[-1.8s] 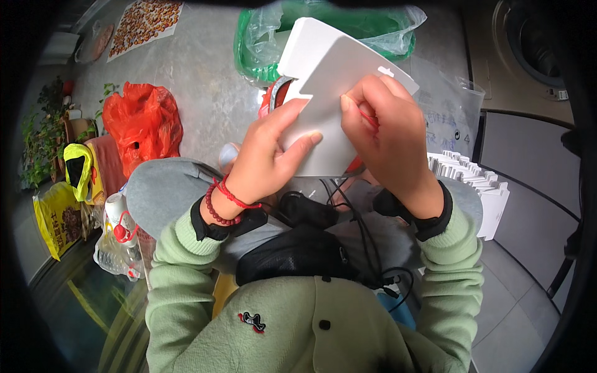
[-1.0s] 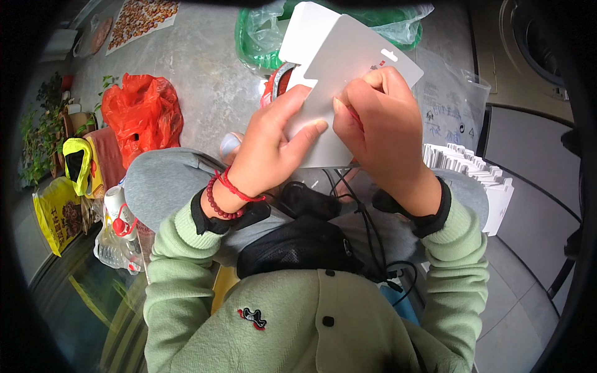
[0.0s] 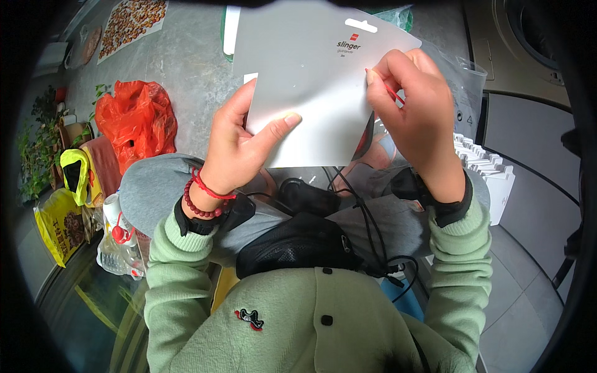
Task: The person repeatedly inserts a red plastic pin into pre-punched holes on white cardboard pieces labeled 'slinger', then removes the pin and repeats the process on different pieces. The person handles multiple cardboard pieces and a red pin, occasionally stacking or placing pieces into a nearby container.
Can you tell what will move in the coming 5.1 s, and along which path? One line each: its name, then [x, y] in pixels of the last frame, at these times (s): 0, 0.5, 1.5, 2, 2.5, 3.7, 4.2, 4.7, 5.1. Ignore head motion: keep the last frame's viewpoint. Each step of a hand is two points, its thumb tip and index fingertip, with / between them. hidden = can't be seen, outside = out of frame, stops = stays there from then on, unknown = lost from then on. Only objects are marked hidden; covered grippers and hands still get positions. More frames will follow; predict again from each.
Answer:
red plastic pin: [390, 91] [378, 95] [375, 93] [356, 82] [446, 41] [378, 54] [355, 87] [367, 80] [387, 86]
stack of white cardboard cards: [311, 75] [304, 74] [304, 72] [302, 76] [249, 52] [296, 71] [314, 84] [308, 74] [317, 83]
white slinger card: [319, 82] [307, 79] [305, 77] [304, 79] [403, 46] hidden hidden hidden hidden
white slinger card: hidden hidden hidden hidden [249, 52] [296, 71] [318, 85] [316, 92] [326, 103]
left hand: [295, 121]/[289, 85] [287, 114]/[279, 82] [286, 111]/[278, 82] [281, 103]/[272, 74] [242, 77]/[234, 62] [283, 103]/[228, 38] [298, 119]/[257, 38] [295, 116]/[257, 39] [296, 132]/[294, 89]
right hand: [378, 77]/[388, 84] [368, 89]/[380, 96] [370, 89]/[378, 91] [360, 89]/[356, 88] [452, 45]/[443, 43] [372, 67]/[375, 63] [358, 87]/[363, 84] [371, 82]/[373, 74] [401, 72]/[381, 61]

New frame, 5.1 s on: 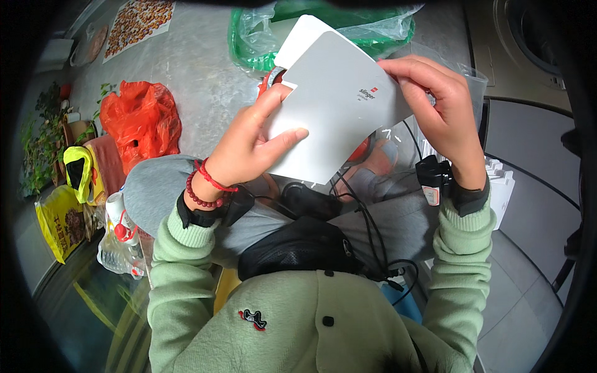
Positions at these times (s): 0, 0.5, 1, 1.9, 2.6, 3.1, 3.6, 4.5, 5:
red plastic pin: [389, 92] [408, 98] [397, 96] [399, 121] [348, 89] [360, 90] [358, 96] [343, 103] [348, 101]
stack of white cardboard cards: [322, 89] [323, 95] [320, 100] [310, 108] [322, 91] [323, 90] [322, 78] [317, 87] [320, 87]
white slinger card: [331, 107] [329, 118] [327, 122] [309, 142] [325, 96] [330, 96] [333, 100] [331, 94] [326, 89]
left hand: [301, 135]/[300, 94] [298, 143]/[298, 111] [296, 147]/[301, 115] [273, 157]/[284, 127] [309, 127]/[302, 80] [313, 131]/[313, 98] [313, 134]/[313, 101] [317, 132]/[308, 97] [316, 122]/[306, 82]
right hand: [403, 78]/[384, 67] [390, 99]/[384, 90] [380, 103]/[369, 89] [376, 133]/[376, 123] [346, 93]/[344, 90] [344, 84]/[348, 85] [343, 89]/[355, 91] [330, 101]/[338, 101] [335, 99]/[350, 103]

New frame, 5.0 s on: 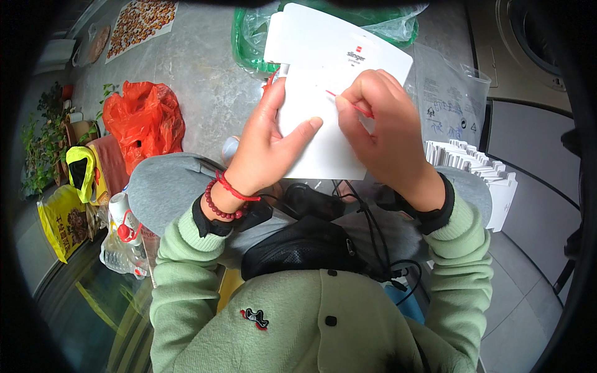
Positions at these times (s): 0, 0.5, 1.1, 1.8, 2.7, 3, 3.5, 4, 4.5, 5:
red plastic pin: [353, 104] [365, 98] [399, 91] [401, 88] [389, 101] [390, 99] [391, 99] [387, 97] [424, 70] [389, 98]
stack of white cardboard cards: [325, 89] [329, 89] [321, 88] [320, 81] [317, 85] [317, 84] [316, 83] [313, 78] [309, 76] [319, 87]
white slinger card: [331, 91] [338, 98] [321, 88] [324, 86] [319, 87] [318, 84] [317, 83] [316, 83] [309, 76] [321, 87]
left hand: [321, 124]/[310, 84] [322, 134]/[318, 95] [301, 113]/[283, 69] [305, 126]/[293, 86] [300, 116]/[288, 80] [301, 121]/[287, 83] [300, 120]/[287, 84] [300, 123]/[290, 94] [286, 105]/[269, 71] [293, 111]/[283, 75]
right hand: [340, 101]/[355, 105] [348, 88]/[360, 95] [388, 83]/[395, 90] [387, 79]/[396, 89] [383, 91]/[391, 100] [382, 90]/[390, 98] [383, 88]/[391, 97] [379, 85]/[383, 91] [411, 65]/[413, 66] [378, 104]/[378, 100]

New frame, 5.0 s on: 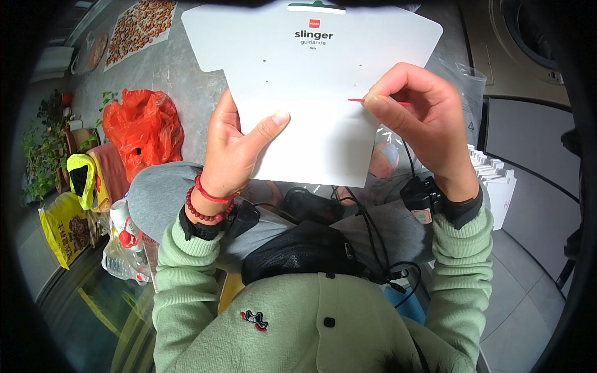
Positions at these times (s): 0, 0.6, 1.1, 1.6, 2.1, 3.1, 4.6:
red plastic pin: [378, 102] [381, 99] [388, 105] [366, 80] [362, 65] hidden hidden
stack of white cardboard cards: [310, 93] [313, 93] [313, 91] [287, 78] [295, 79] [305, 81] [325, 99]
white slinger card: [312, 93] [315, 95] [314, 91] [290, 81] [298, 84] [336, 130] [343, 149]
left hand: [285, 117]/[274, 83] [286, 118]/[276, 85] [289, 120]/[275, 91] [274, 111]/[255, 89] [283, 119]/[268, 97] [271, 132]/[278, 120] [287, 141]/[291, 131]
right hand: [367, 108]/[367, 104] [374, 103]/[376, 103] [375, 96]/[379, 103] [368, 82]/[372, 77] [367, 73]/[369, 75] [414, 71]/[418, 79] [379, 123]/[373, 123]

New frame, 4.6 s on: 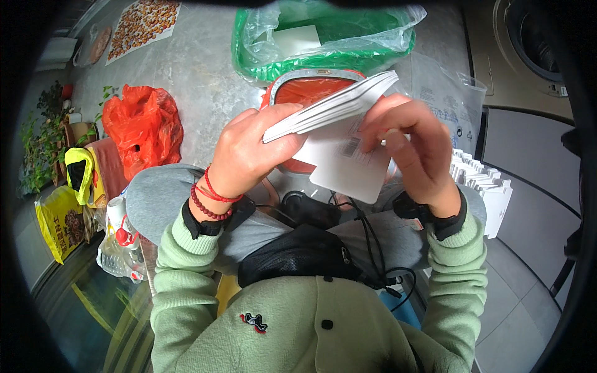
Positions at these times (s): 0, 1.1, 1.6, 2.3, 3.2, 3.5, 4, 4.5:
red plastic pin: hidden hidden hidden hidden hidden [402, 92] [385, 88] [407, 117]
stack of white cardboard cards: [331, 105] [256, 45] [296, 88] [315, 95] [328, 110] [324, 104] [325, 112] [322, 120]
white slinger card: [347, 157] [335, 87] [386, 90] hidden hidden hidden hidden hidden
left hand: [291, 145]/[296, 136] [286, 116]/[280, 90] [269, 107]/[221, 51] [289, 123]/[234, 52] [301, 145]/[297, 77] [296, 138]/[296, 79] [292, 148]/[303, 118] [285, 150]/[300, 120]
right hand: [385, 133]/[379, 133] [433, 69]/[427, 66] [432, 63]/[424, 56] [407, 66]/[399, 49] [363, 104]/[361, 60] [378, 107]/[373, 85] [383, 109]/[380, 98] [383, 123]/[379, 111]

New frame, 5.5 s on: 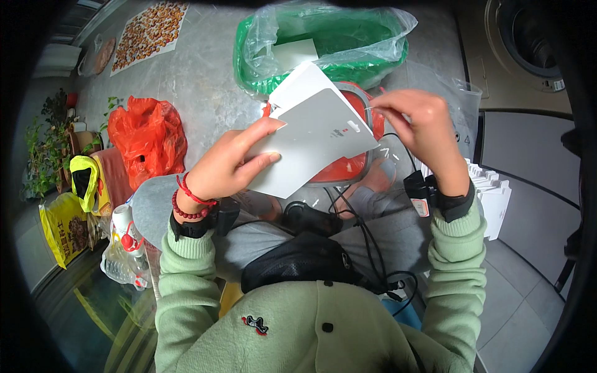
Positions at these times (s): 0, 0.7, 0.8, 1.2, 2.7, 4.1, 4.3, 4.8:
red plastic pin: hidden [351, 112] [352, 117] [354, 124] [385, 120] [378, 124] [376, 131] [378, 94]
stack of white cardboard cards: [310, 132] [322, 122] [321, 120] [323, 113] [323, 117] [314, 109] [316, 112] [307, 104]
left hand: [275, 157]/[286, 127] [303, 150]/[301, 112] [303, 151]/[301, 113] [302, 151]/[300, 116] [296, 139]/[290, 98] [293, 143]/[285, 106] [296, 149]/[291, 117] [280, 129]/[270, 96]
right hand: [380, 110]/[375, 99] [336, 111]/[339, 109] [334, 113]/[340, 113] [334, 114]/[341, 115] [370, 113]/[378, 115] [367, 115]/[374, 120] [363, 118]/[368, 120] [381, 99]/[380, 95]

